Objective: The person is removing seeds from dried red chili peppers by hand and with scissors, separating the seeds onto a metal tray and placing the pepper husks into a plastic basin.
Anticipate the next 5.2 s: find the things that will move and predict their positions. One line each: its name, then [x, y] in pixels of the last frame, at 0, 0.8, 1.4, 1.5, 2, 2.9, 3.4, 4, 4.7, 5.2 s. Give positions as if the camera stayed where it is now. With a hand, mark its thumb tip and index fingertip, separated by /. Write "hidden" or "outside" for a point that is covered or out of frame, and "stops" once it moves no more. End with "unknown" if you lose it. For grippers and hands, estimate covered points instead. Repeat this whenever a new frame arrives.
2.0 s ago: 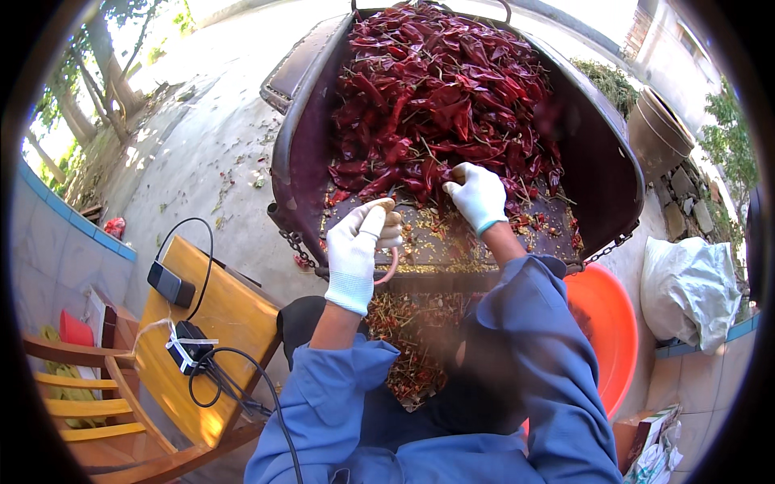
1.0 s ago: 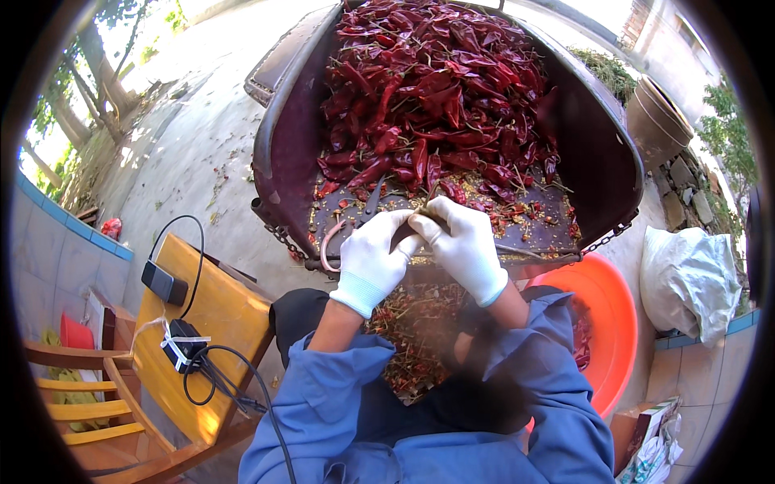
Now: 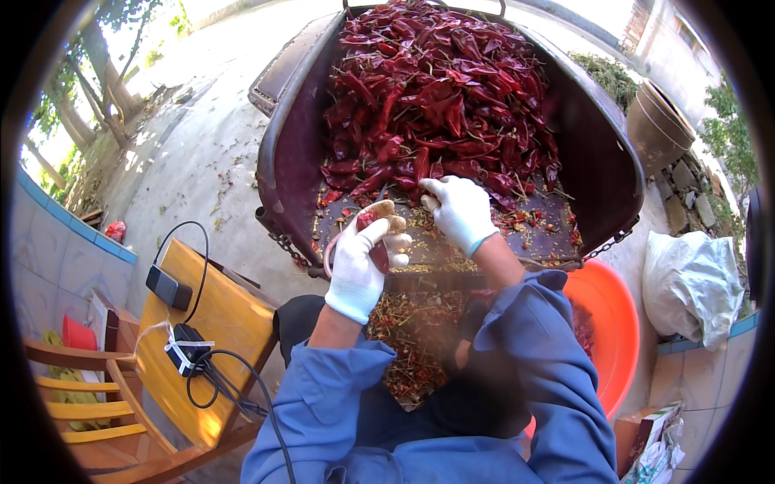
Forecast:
dried red chili pepper: [375, 240] [377, 223] hidden hidden hidden hidden hidden hidden hidden hidden
dried red chili pepper: [434, 177] [429, 200] [414, 237] [417, 242] [397, 249] hidden hidden hidden hidden hidden
bright red chili pepper: hidden hidden hidden hidden hidden [406, 214] [410, 249] [408, 238] [365, 218] [375, 245]
left hand: [379, 221]/[387, 204] [397, 210]/[397, 200] [416, 242]/[415, 225] [416, 247]/[417, 231] [384, 218]/[396, 217] [412, 213]/[407, 204] [413, 247]/[412, 234] [417, 241]/[407, 238] [367, 215]/[367, 190] [368, 215]/[381, 222]
right hand: [427, 197]/[427, 187] [432, 222]/[438, 206] [423, 233]/[433, 235] [421, 236]/[434, 237] [456, 174]/[444, 181] [422, 251]/[419, 243] [417, 241]/[429, 234] [426, 216]/[422, 225] [429, 233]/[425, 217] [419, 185]/[426, 183]

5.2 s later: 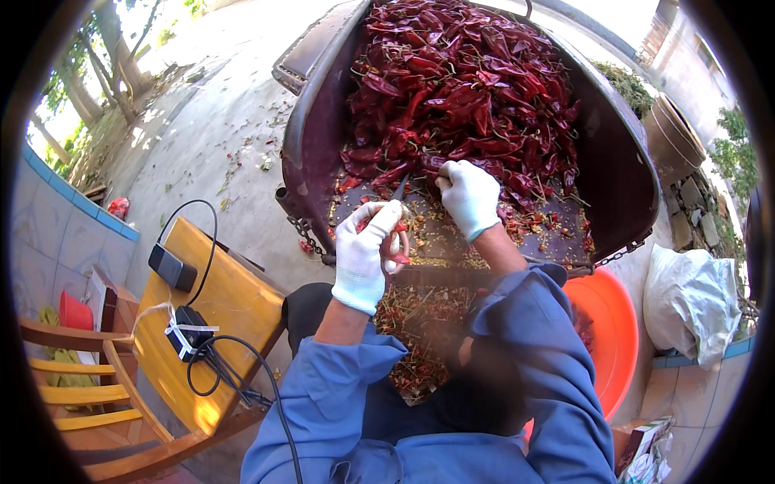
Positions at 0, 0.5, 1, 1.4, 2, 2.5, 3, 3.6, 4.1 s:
pink-handled scissors: [397, 195] [397, 195] [397, 195] [397, 195] [397, 195] [397, 195] [397, 195] [386, 226] [400, 240]
bright red chili pepper: [397, 236] [413, 227] hidden hidden hidden [417, 246] hidden hidden hidden
broad dried red chili pepper: [434, 167] [441, 224] [427, 233] [430, 240] [441, 238] [461, 253] [612, 313] [517, 244] [506, 241]
left hand: [392, 205]/[404, 213] [443, 225]/[429, 193] [435, 239]/[423, 223] [440, 248]/[430, 230] [444, 236]/[441, 225] [416, 214]/[421, 198] [580, 284]/[586, 258] [382, 251]/[369, 219] [397, 284]/[378, 231]
right hand: [439, 179]/[446, 177] [441, 229]/[441, 223] [445, 234]/[442, 213] [446, 231]/[449, 222] [461, 218]/[448, 217] [471, 233]/[466, 218] [658, 284]/[634, 255] [513, 223]/[502, 219] [502, 244]/[496, 225]

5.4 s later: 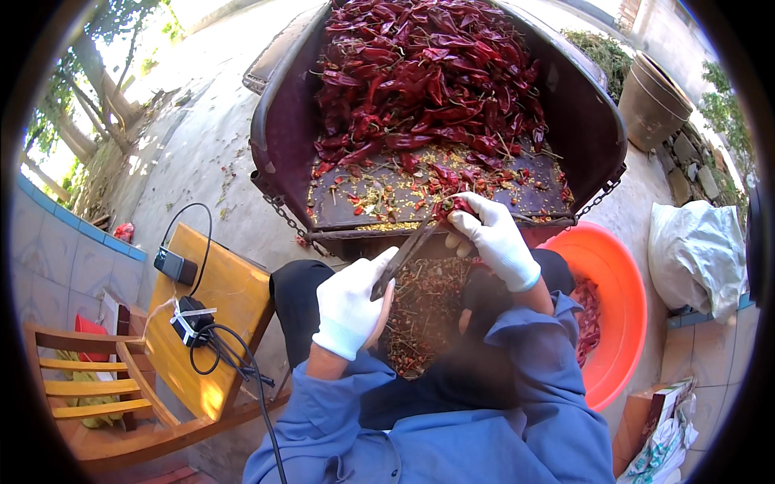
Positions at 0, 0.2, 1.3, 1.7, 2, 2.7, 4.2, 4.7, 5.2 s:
pink-handled scissors: [395, 266] [394, 267] [401, 267] [357, 265] [361, 218] [370, 174] [342, 187] stops
broad dried red chili pepper: [455, 211] [454, 216] [451, 249] [441, 232] [442, 231] [441, 223] [398, 207] [388, 208] [393, 212]
left hand: [387, 280]/[394, 249] [384, 282]/[393, 248] [391, 285]/[397, 260] [376, 259]/[380, 250] [372, 219]/[354, 213] [374, 196]/[365, 177] [409, 221]/[398, 186] [399, 215]/[390, 199] [405, 223]/[397, 208]
right hand: [454, 214]/[445, 206] [449, 222]/[440, 212] [443, 234]/[436, 245] [445, 213]/[431, 219] [444, 219]/[431, 219] [444, 214]/[432, 207] [410, 193]/[408, 203] [404, 218]/[402, 194] [408, 211]/[406, 196]

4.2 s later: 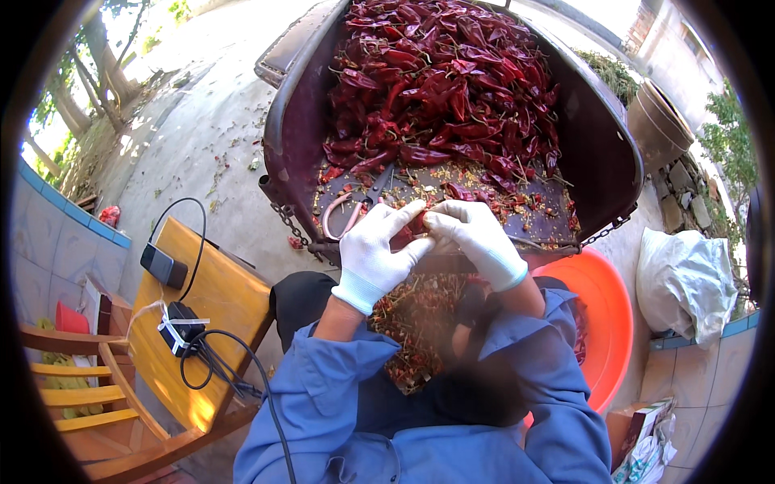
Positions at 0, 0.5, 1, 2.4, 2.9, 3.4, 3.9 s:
broad dried red chili pepper: [414, 226] [405, 227] [410, 232] [394, 228] [411, 250] [397, 244] [406, 233]
left hand: [426, 242]/[417, 204] [414, 234]/[405, 217] [420, 243]/[412, 226] [386, 209]/[401, 207] [419, 229]/[427, 217] [394, 212]/[405, 220] [391, 215]/[402, 230]
right hand: [429, 213]/[424, 222] [422, 240]/[423, 215] [428, 234]/[427, 218] [478, 190]/[465, 182] [432, 231]/[428, 213] [402, 217]/[393, 203] [258, 231]/[247, 237]

